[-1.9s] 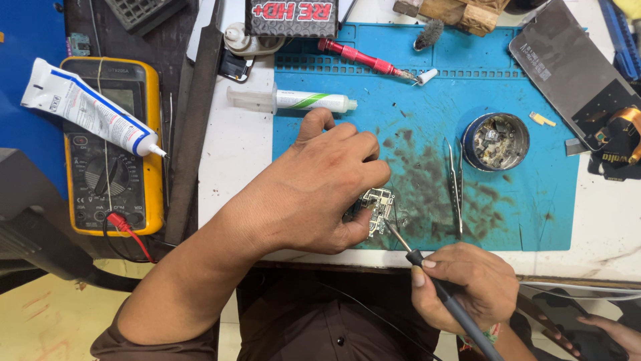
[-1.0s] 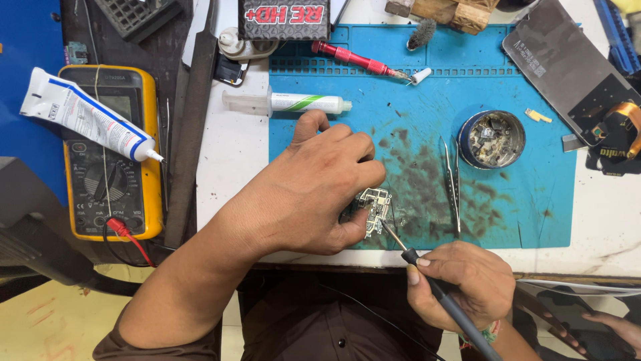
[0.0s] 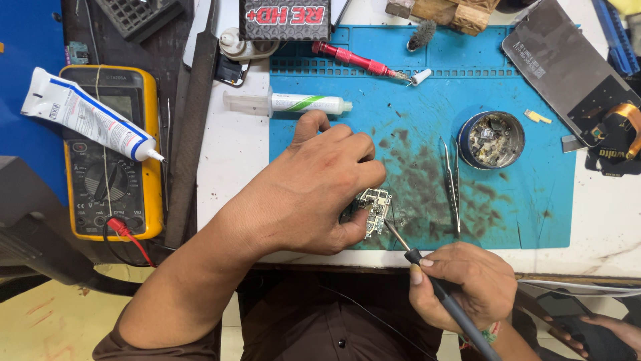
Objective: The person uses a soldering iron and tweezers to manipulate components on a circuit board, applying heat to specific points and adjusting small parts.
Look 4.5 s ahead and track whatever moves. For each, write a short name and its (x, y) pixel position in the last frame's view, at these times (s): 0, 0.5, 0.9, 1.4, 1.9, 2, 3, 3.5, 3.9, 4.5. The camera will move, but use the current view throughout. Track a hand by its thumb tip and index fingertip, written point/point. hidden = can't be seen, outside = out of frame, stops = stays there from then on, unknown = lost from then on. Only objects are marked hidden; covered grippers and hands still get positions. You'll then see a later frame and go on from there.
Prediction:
soldering iron with dark grey handle: (441, 294) (441, 293) (445, 290) (442, 284) stops
right hand: (416, 260)/(430, 260) (415, 259)/(430, 262) (420, 257)/(433, 258) (414, 252)/(427, 249) stops

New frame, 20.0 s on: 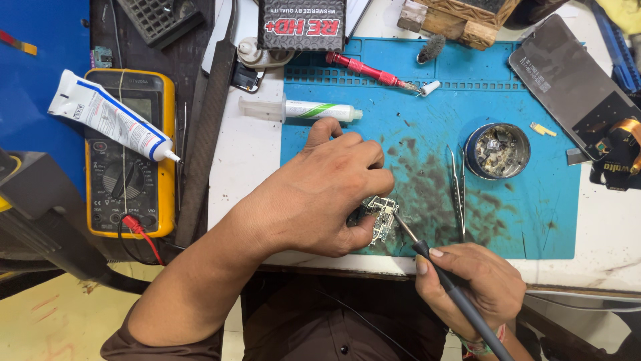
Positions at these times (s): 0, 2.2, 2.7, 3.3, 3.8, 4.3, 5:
small circuit board: (380, 217) (347, 248) (347, 248) (383, 250) (389, 240) (388, 233) (392, 225)
curved metal tweezers: (459, 196) (459, 196) (459, 196) (459, 196) (461, 212) (468, 228) (457, 266)
left hand: (371, 224)/(372, 199) outside outside (389, 270)/(360, 223) (376, 260)/(374, 222) (382, 264)/(377, 242) (390, 277)/(390, 244)

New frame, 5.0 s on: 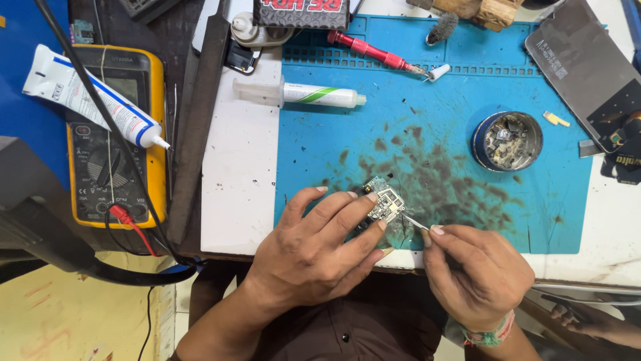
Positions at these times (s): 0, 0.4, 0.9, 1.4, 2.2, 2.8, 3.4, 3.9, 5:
curved metal tweezers: (448, 245) (447, 245) (448, 245) (447, 244) (447, 245) (422, 267) (425, 285) (474, 273) (447, 262)
left hand: (380, 254)/(381, 222) (380, 254)/(381, 222) (381, 256)/(382, 223) (381, 255)/(380, 224) (381, 255)/(381, 223) (374, 249)/(375, 234) (376, 259)/(373, 248) (382, 256)/(361, 240) (380, 246)/(373, 215)
right hand: (429, 233)/(439, 228) (427, 233)/(437, 228) (429, 234)/(437, 228) (428, 234)/(438, 229) (429, 233)/(439, 228) (404, 276)/(419, 260) (414, 315)/(428, 280) (447, 257)/(455, 246) (430, 244)/(440, 235)

